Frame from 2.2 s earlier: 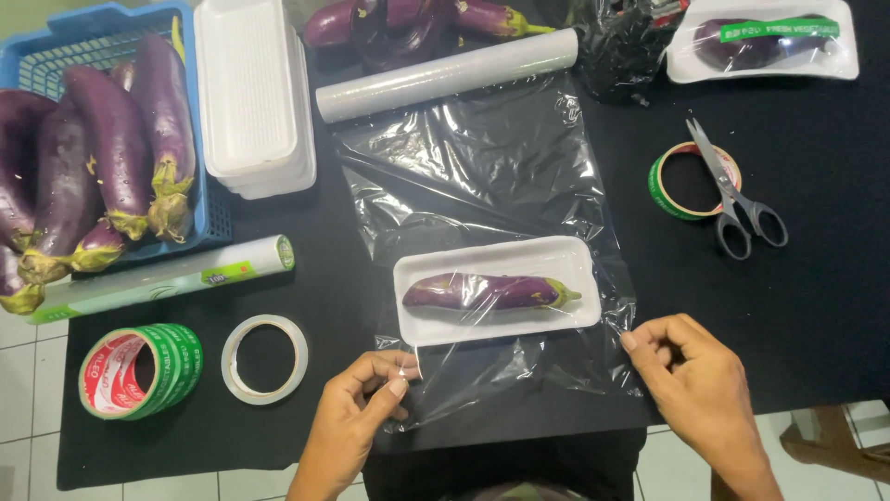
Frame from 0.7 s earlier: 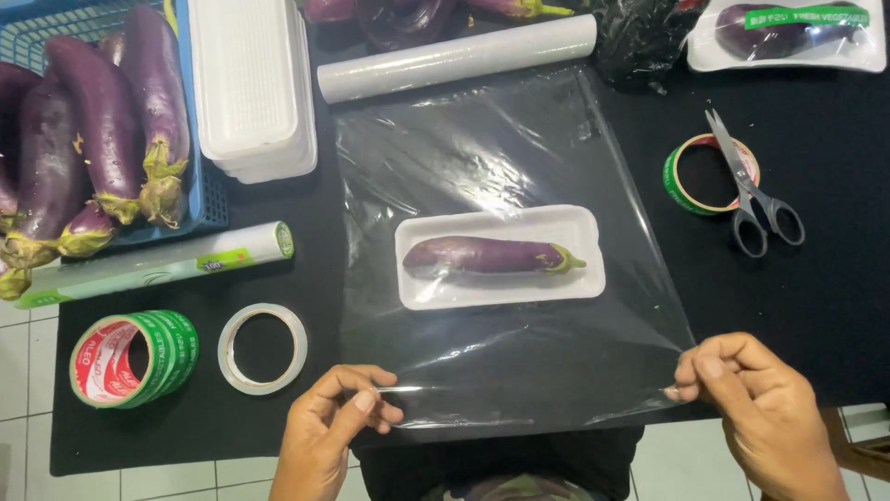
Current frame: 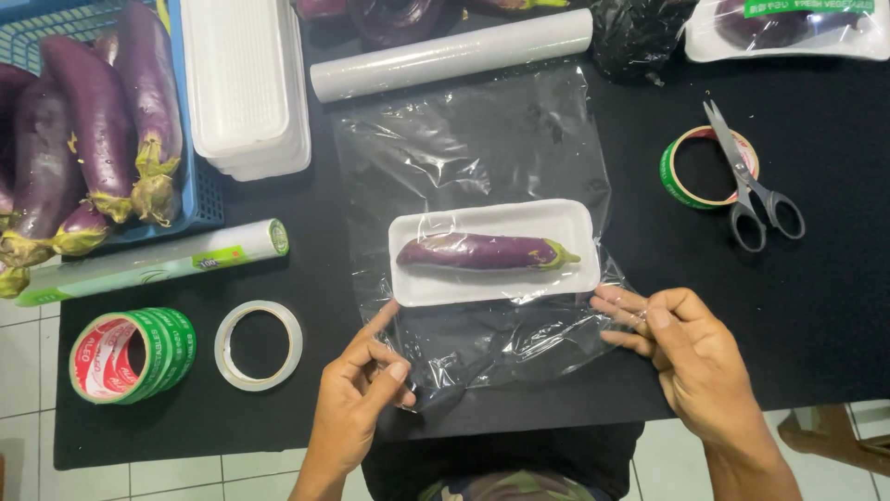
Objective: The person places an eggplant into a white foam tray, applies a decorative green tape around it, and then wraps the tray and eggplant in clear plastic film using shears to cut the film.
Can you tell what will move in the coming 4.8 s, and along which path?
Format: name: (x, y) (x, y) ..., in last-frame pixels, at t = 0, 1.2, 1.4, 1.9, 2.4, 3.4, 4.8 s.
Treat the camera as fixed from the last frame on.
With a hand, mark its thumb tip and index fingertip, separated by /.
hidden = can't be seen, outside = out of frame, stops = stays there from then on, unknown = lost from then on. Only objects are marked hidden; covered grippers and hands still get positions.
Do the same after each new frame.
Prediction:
roll of clear plastic film: (451, 56) (451, 56) (451, 56) (451, 56) (451, 56) (451, 56) (434, 71)
sheet of clear plastic film: (480, 223) (491, 242) (488, 241) (491, 242) (484, 237) (485, 238) (488, 247)
left hand: (403, 364)/(405, 378) (376, 399)/(383, 408) (375, 398)/(383, 407) (377, 406)/(381, 417) (379, 394)/(377, 406) (346, 399)/(340, 386) (584, 21)/outside
right hand: (656, 303)/(639, 315) (679, 353)/(675, 363) (672, 357)/(667, 363) (686, 359)/(683, 370) (656, 363)/(662, 358) (648, 248)/(641, 230) (651, 386)/(657, 379)

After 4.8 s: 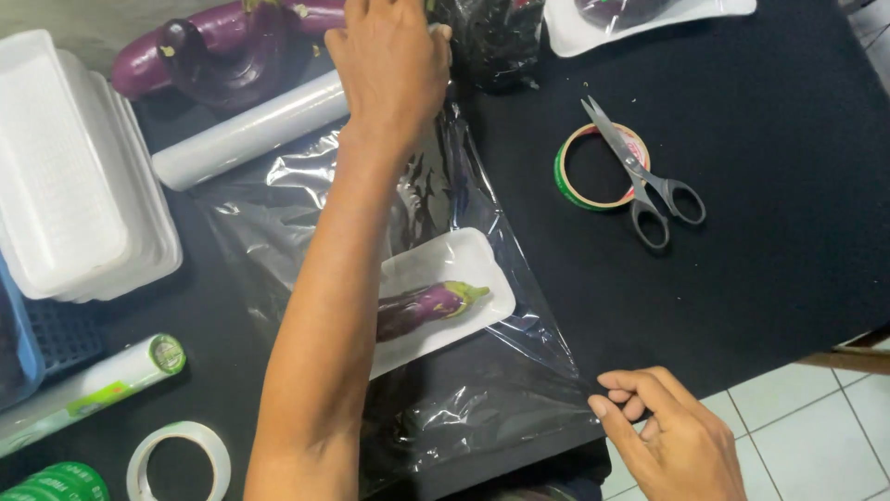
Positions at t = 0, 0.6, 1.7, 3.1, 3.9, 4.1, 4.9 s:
white foam tray with eggplant: (410, 309) (410, 309) (410, 309) (415, 290) (400, 249) (391, 241) (403, 278)
sheet of clear plastic film: (410, 285) (404, 278) (404, 290) (367, 233) (348, 193) (342, 187) (345, 199)
left hand: (440, 32)/outside (448, 60)/(425, 30) (440, 49)/(428, 11) (334, 366)/(336, 279) (277, 308)/(275, 262) (266, 292)/(261, 267) (293, 300)/(323, 337)
right hand: (594, 402)/(600, 389) (590, 409)/(596, 426) (620, 389)/(618, 372) (539, 255)/(455, 242) (480, 242)/(448, 215) (475, 239)/(447, 209) (467, 254)/(453, 215)

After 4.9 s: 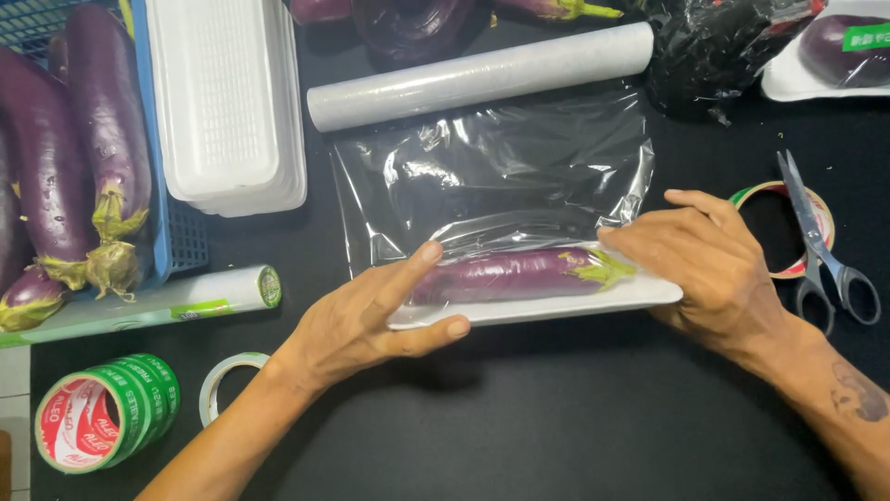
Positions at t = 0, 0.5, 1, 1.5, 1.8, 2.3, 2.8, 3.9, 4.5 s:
white foam tray with eggplant: (528, 281) (512, 336) stops
roll of clear plastic film: (480, 77) (480, 77) (480, 77) (474, 76) (469, 77) (482, 83) (482, 84) (482, 66) (472, 93)
sheet of clear plastic film: (492, 184) (496, 222) (516, 210) (516, 210) (509, 211) (510, 213) (500, 211) (483, 206) (482, 220)
left hand: (411, 270)/(461, 323) (427, 415)/(455, 383) (517, 224)/(559, 190) (495, 81)/(495, 45) (500, 82)/(498, 46) (435, 75)/(422, 28) (336, 230)/(324, 212) (369, 255)/(380, 256) (367, 329)/(378, 320)
right hand: (615, 279)/(609, 234) (631, 350)/(600, 320) (800, 288)/(829, 250) (656, 235)/(640, 252) (648, 246)/(634, 255) (656, 242)/(647, 252) (654, 233)/(654, 257) (495, 101)/(477, 39) (476, 131)/(458, 51)

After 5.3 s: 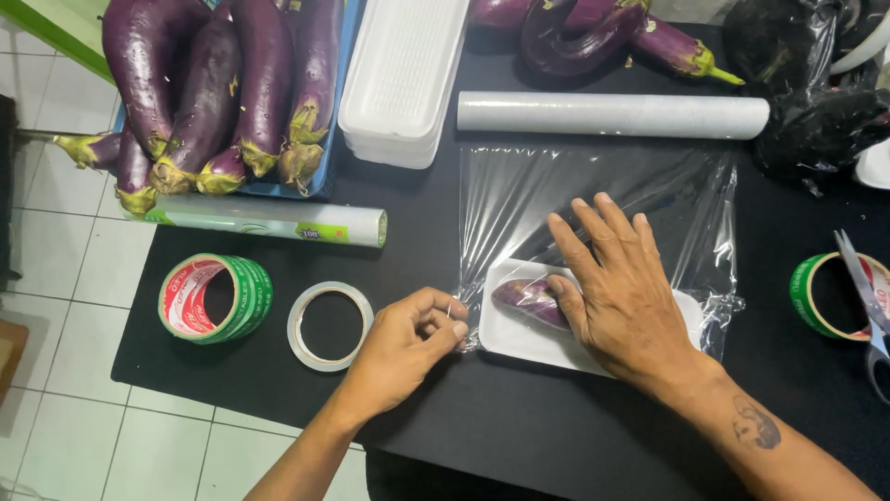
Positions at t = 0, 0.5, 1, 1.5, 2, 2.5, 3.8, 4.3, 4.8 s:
roll of clear plastic film: (612, 114) (612, 114) (613, 113) (611, 112) (613, 114) (585, 112) stops
sheet of clear plastic film: (591, 223) (593, 226) (586, 229) (586, 229) (590, 244) (600, 238) (583, 244) stops
left hand: (461, 326)/(466, 320) (444, 347)/(443, 319) (444, 348)/(441, 313) (431, 348)/(433, 312) (677, 160)/(700, 114) (674, 137)/(681, 100) (674, 131)/(688, 93) stops
right hand: (550, 281)/(551, 220) (552, 281)/(553, 222) (597, 139)/(606, 93) (606, 139)/(619, 71) (738, 249)/(730, 267) (750, 224)/(746, 243) (708, 375)/(698, 391) (727, 375)/(708, 393) (730, 373)/(717, 397)

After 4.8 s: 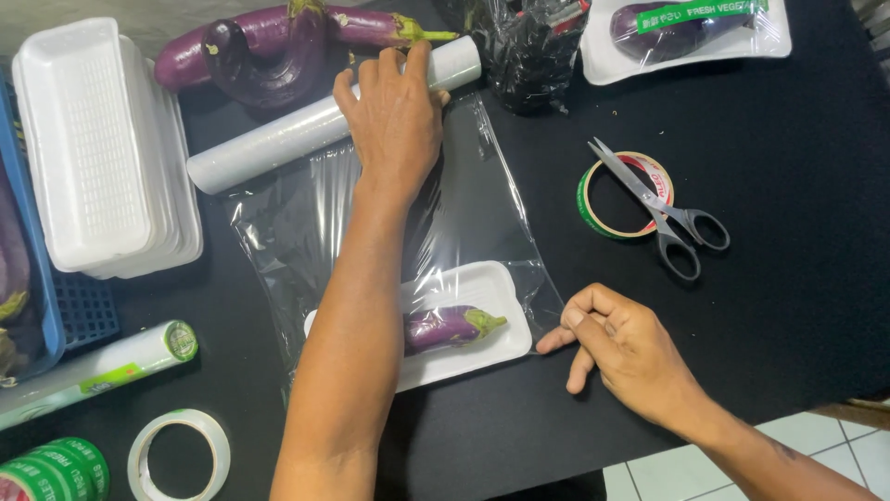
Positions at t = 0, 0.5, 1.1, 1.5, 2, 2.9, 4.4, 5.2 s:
right hand: (565, 312)/(564, 339) (572, 306)/(558, 331) (577, 295)/(567, 314) (520, 233)/(524, 251) (512, 244)/(510, 238) (539, 300)/(534, 284) (564, 324)/(561, 328) (686, 252)/(686, 232)

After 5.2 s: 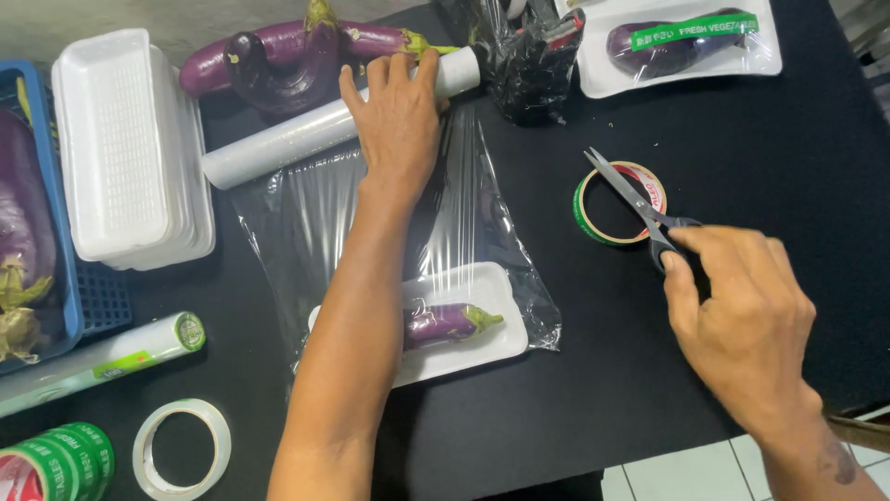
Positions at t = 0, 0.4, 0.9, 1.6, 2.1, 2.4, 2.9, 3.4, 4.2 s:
sheet of clear plastic film: (419, 234) (419, 234) (419, 234) (411, 249) stops
black-handled scissors: (655, 221) (652, 218) (649, 201) (681, 214) (600, 251) (596, 249) (612, 245) (603, 199) (556, 198)
left hand: (432, 99)/(429, 59) (447, 100)/(442, 37) (451, 81)/(465, 66) (452, 137)/(491, 136) (459, 145)/(496, 151) (496, 182)/(529, 186) (492, 177)/(500, 201) (488, 172)/(508, 200) (503, 181)/(507, 202)
right hand: (678, 254)/(678, 234) (672, 242)/(669, 196) (613, 234)/(637, 158) (700, 251)/(698, 203) (627, 281)/(607, 241) (626, 285)/(605, 237) (645, 284)/(626, 228) (633, 227)/(603, 218) (583, 223)/(553, 211)

